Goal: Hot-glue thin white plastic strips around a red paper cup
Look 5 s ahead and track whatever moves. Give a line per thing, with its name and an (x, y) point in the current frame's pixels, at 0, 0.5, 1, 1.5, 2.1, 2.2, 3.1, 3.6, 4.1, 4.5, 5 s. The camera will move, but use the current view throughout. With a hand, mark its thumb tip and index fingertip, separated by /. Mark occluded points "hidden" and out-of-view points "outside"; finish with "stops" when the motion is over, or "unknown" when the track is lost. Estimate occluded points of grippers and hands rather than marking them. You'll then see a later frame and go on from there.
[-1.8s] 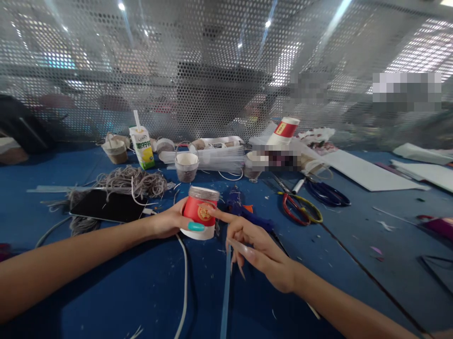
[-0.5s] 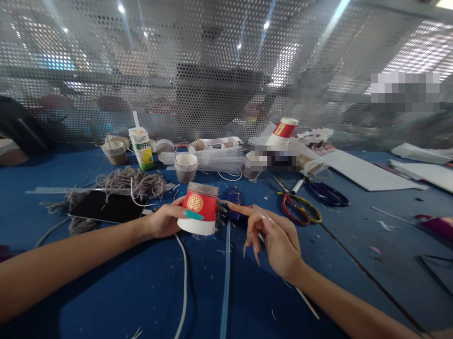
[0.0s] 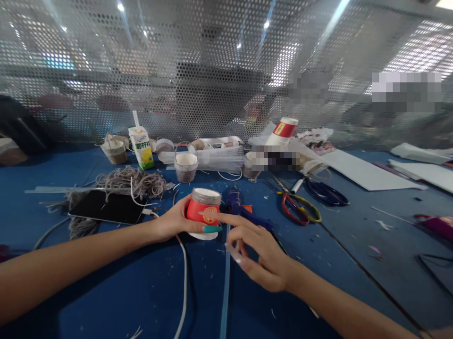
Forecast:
left hand: (209, 229)/(210, 203) (209, 229)/(209, 203) (210, 229)/(209, 201) (212, 227)/(208, 200) (214, 228)/(205, 199) (214, 227)/(206, 200) (213, 223)/(204, 197) (216, 228)/(203, 200) (211, 228)/(208, 202) (210, 220)/(202, 197) (211, 220)/(199, 202)
right hand: (237, 252)/(233, 252) (233, 242)/(228, 246) (237, 249)/(235, 257) (232, 244)/(232, 250) (228, 253)/(230, 253) (227, 251)/(230, 252) (231, 245)/(238, 255) (221, 247)/(228, 252) (233, 239)/(238, 251) (256, 232)/(254, 250) (224, 249)/(229, 253)

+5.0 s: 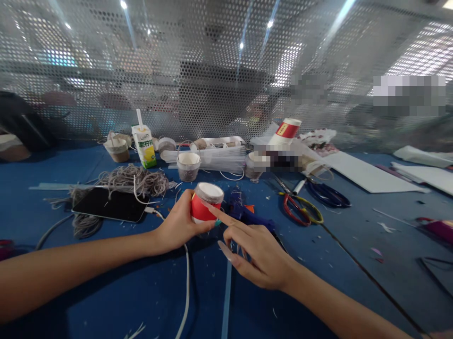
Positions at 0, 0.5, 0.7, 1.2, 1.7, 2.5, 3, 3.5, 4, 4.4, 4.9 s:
red paper cup wrapped with gray yarn: (207, 204) (204, 203) (206, 203) (211, 209) (208, 210) (207, 211) (203, 209) (206, 209) (207, 209) (211, 202) (205, 194)
left hand: (213, 220)/(201, 201) (212, 217)/(204, 194) (213, 220)/(203, 194) (218, 228)/(206, 201) (209, 231)/(210, 198) (206, 226)/(212, 198) (201, 215)/(211, 200) (201, 208)/(209, 197) (207, 221)/(212, 200) (201, 211)/(213, 196) (197, 206)/(210, 195)
right hand: (227, 248)/(232, 252) (238, 236)/(245, 252) (236, 240)/(243, 253) (226, 248)/(234, 257) (244, 241)/(252, 262) (269, 238)/(269, 258) (252, 212)/(255, 228) (251, 210)/(254, 229) (240, 220)/(248, 226) (239, 218)/(235, 210) (241, 216)/(241, 215)

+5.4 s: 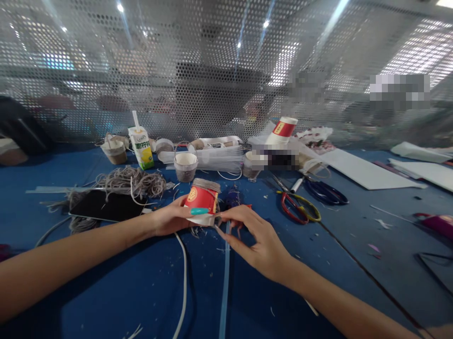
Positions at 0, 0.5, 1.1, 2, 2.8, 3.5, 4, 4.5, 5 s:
red paper cup wrapped with gray yarn: (202, 202) (203, 208) (202, 209) (204, 211) (204, 212) (202, 208) (202, 209) (201, 203) (198, 198)
left hand: (196, 215)/(210, 203) (201, 230)/(212, 205) (196, 228)/(213, 203) (200, 232)/(215, 207) (195, 229)/(217, 204) (199, 224)/(213, 207) (200, 228)/(214, 206) (191, 216)/(211, 200) (186, 205)/(208, 198)
right hand: (228, 230)/(219, 217) (229, 241)/(222, 233) (263, 211)/(253, 218) (269, 206)/(256, 218) (271, 199)/(258, 214) (239, 237)/(230, 246) (234, 245)/(226, 251) (243, 219)/(250, 206) (254, 214)/(248, 203)

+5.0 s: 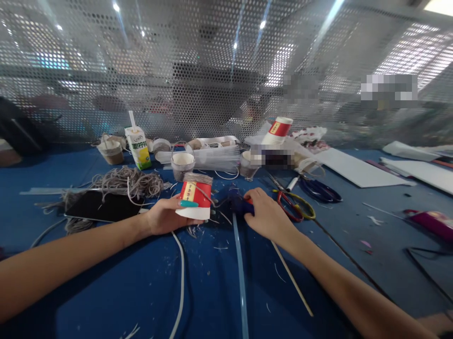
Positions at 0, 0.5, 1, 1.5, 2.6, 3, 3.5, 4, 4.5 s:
red paper cup wrapped with gray yarn: (195, 197) (196, 197) (200, 202) (200, 207) stops
blue hot glue gun: (237, 202) (258, 196) (261, 209) (249, 226) (238, 236) stops
left hand: (183, 204)/(205, 197) (191, 211)/(203, 196) (196, 216)/(207, 200) (203, 221)/(209, 205) (205, 219)/(210, 204) (206, 225)/(210, 206) stops
right hand: (251, 213)/(245, 202) (252, 211)/(252, 216) (247, 208)/(251, 216) (239, 223)/(240, 224) (236, 233)/(239, 234) (236, 233)/(243, 238) (236, 231)/(247, 238) (236, 233)/(249, 238) (240, 232)/(253, 238)

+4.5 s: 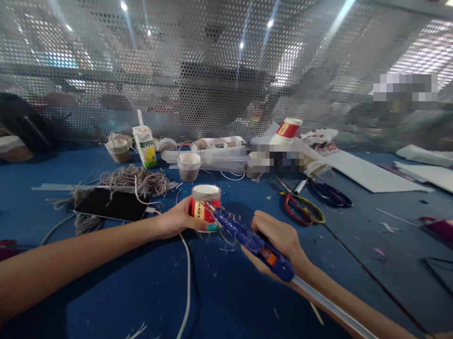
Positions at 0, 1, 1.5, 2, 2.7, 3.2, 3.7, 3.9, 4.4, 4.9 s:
blue hot glue gun: (251, 242) (258, 237) (258, 233) (256, 228) (252, 210) (247, 204) stops
left hand: (212, 229)/(216, 206) (207, 225)/(212, 205) (206, 226)/(214, 204) (206, 227)/(215, 209) (205, 216)/(211, 200) (214, 220)/(210, 198) (213, 225)/(215, 203) (212, 226)/(217, 202) (210, 228)/(219, 205) (206, 226)/(219, 205)
right hand: (248, 236)/(262, 242) (250, 230)/(266, 239) (251, 229)/(268, 237) (250, 225)/(267, 235) (247, 225)/(254, 205) (255, 237)/(247, 241) (250, 241)/(242, 243) (257, 229)/(258, 235) (249, 240)/(247, 243) (259, 224)/(261, 219)

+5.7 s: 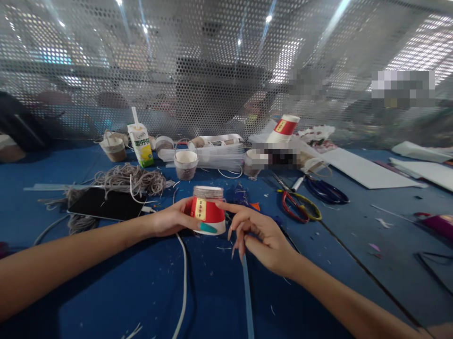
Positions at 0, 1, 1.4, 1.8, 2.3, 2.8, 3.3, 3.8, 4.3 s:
red paper cup wrapped with gray yarn: (209, 210) (207, 210) (203, 211) (203, 211) (204, 211) (202, 210) (201, 207) (200, 202) (207, 218)
blue hot glue gun: (241, 199) (241, 199) (241, 199) (241, 199) (241, 199) (241, 199) (241, 199) (241, 199) (246, 209)
left hand: (205, 229)/(218, 205) (203, 227)/(217, 204) (203, 228)/(213, 207) (200, 223)/(214, 206) (200, 225)/(216, 208) (193, 223)/(214, 207) (193, 216)/(214, 204) (199, 214)/(212, 196) (208, 230)/(222, 212)
right hand: (245, 239)/(234, 235) (244, 238)/(231, 240) (248, 236)/(235, 242) (259, 224)/(254, 231) (247, 239)/(240, 243) (252, 238)/(243, 236) (255, 231)/(247, 230) (266, 203)/(268, 196) (255, 223)/(253, 208)

